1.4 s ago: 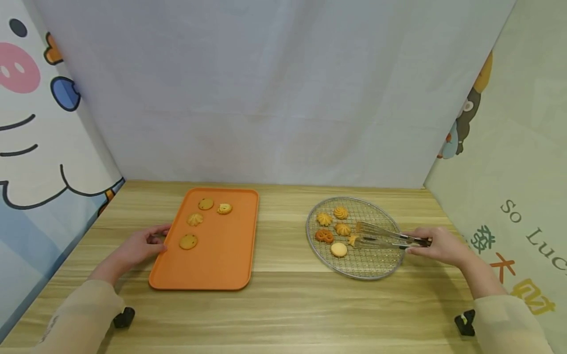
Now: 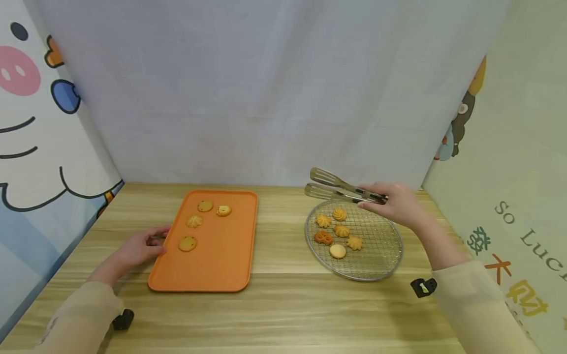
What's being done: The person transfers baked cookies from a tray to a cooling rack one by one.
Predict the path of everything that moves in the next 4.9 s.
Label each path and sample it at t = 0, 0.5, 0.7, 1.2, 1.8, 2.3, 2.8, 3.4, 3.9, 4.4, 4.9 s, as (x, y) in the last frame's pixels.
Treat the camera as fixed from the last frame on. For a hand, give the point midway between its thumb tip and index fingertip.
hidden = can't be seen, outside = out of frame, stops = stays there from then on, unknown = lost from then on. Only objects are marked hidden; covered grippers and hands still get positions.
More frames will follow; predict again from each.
metal tongs: (344, 190) (305, 180) (291, 181) (263, 188) (245, 205) (239, 213) (240, 213) (240, 211) (235, 210) (237, 211) (242, 208)
right hand: (350, 196) (314, 186) (301, 186) (275, 194) (256, 210) (251, 218) (251, 218) (252, 217) (247, 215) (249, 216) (255, 215)

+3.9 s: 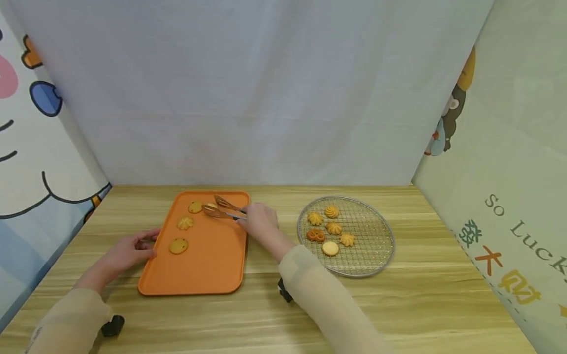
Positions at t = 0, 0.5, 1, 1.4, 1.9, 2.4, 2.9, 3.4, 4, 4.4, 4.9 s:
metal tongs: (227, 210) (228, 212) (233, 208) (240, 205) (250, 200) (261, 190) (281, 180) (311, 177) (350, 187) (372, 197) (384, 212)
small round swirl cookie: (211, 207) (212, 209) (215, 205) (220, 203) (226, 197) (233, 187) (248, 177) (274, 171) (312, 175) (335, 183) (349, 199)
right hand: (239, 216) (241, 217) (247, 216) (252, 210) (261, 203) (273, 194) (293, 186) (322, 185) (359, 194) (379, 205) (388, 219)

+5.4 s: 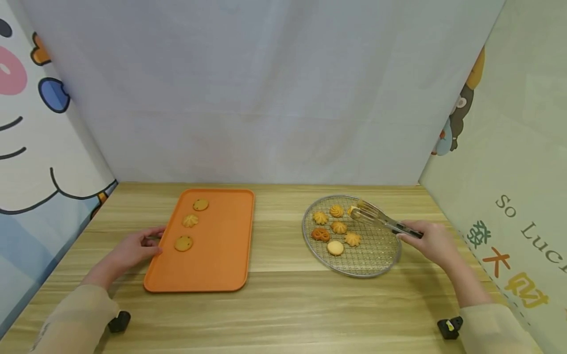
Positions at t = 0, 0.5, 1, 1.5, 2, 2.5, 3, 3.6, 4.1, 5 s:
metal tongs: (385, 220) (381, 222) (380, 223) (380, 219) (370, 214) (352, 206) (323, 196) (285, 193) (248, 206) (214, 235)
right hand: (389, 226) (385, 226) (384, 227) (384, 224) (375, 220) (359, 212) (333, 205) (296, 201) (265, 213) (234, 234)

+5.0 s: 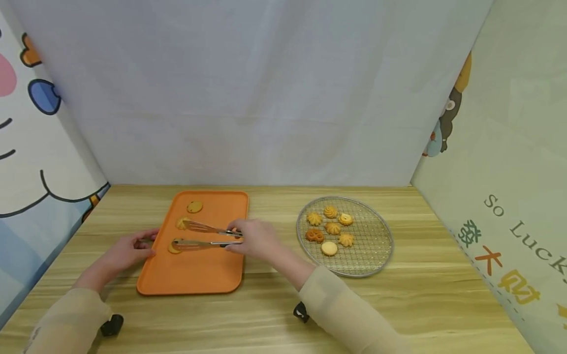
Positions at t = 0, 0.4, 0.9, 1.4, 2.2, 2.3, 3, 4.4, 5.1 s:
metal tongs: (208, 237) (201, 244) (199, 244) (199, 243) (209, 231) (211, 230) (225, 211) (287, 176) (331, 181)
round chocolate chip cookie: (176, 247) (176, 247) (176, 247) (175, 244) (183, 233) (184, 232) (193, 214) (249, 173) (292, 173)
right hand: (228, 236) (220, 241) (217, 241) (217, 241) (227, 231) (228, 230) (241, 214) (299, 186) (340, 191)

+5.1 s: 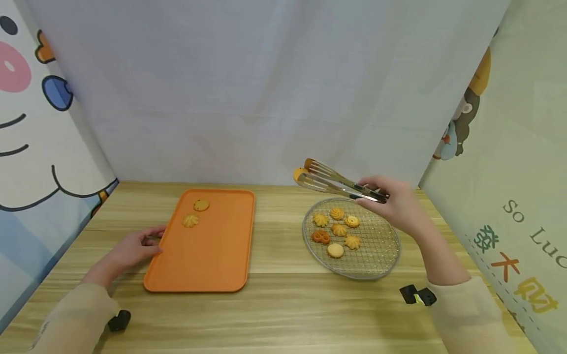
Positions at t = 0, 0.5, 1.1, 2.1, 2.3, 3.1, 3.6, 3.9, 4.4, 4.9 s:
metal tongs: (341, 184) (366, 196) (375, 206) (375, 214) (374, 213) (377, 212) (375, 205) (371, 203) (360, 194) (335, 182)
round chocolate chip cookie: (302, 175) (328, 186) (347, 197) (353, 208) stops
right hand: (350, 194) (371, 203) (378, 213) (377, 219) (377, 219) (380, 218) (378, 212) (375, 210) (365, 203) (343, 193)

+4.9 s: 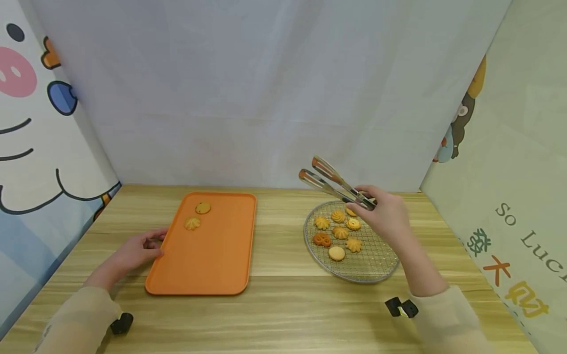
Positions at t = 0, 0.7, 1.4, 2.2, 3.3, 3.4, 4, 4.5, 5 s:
metal tongs: (337, 186) (290, 182) (245, 188) (218, 217) (209, 223) (209, 223) (209, 225) (214, 221) (224, 215)
flower-shaped piped cookie: (192, 223) (192, 223) (192, 223) (192, 223) (192, 223) (192, 223) (191, 224) (194, 220) (201, 215)
right hand: (344, 196) (301, 193) (260, 197) (234, 222) (223, 226) (223, 226) (225, 226) (230, 223) (239, 219)

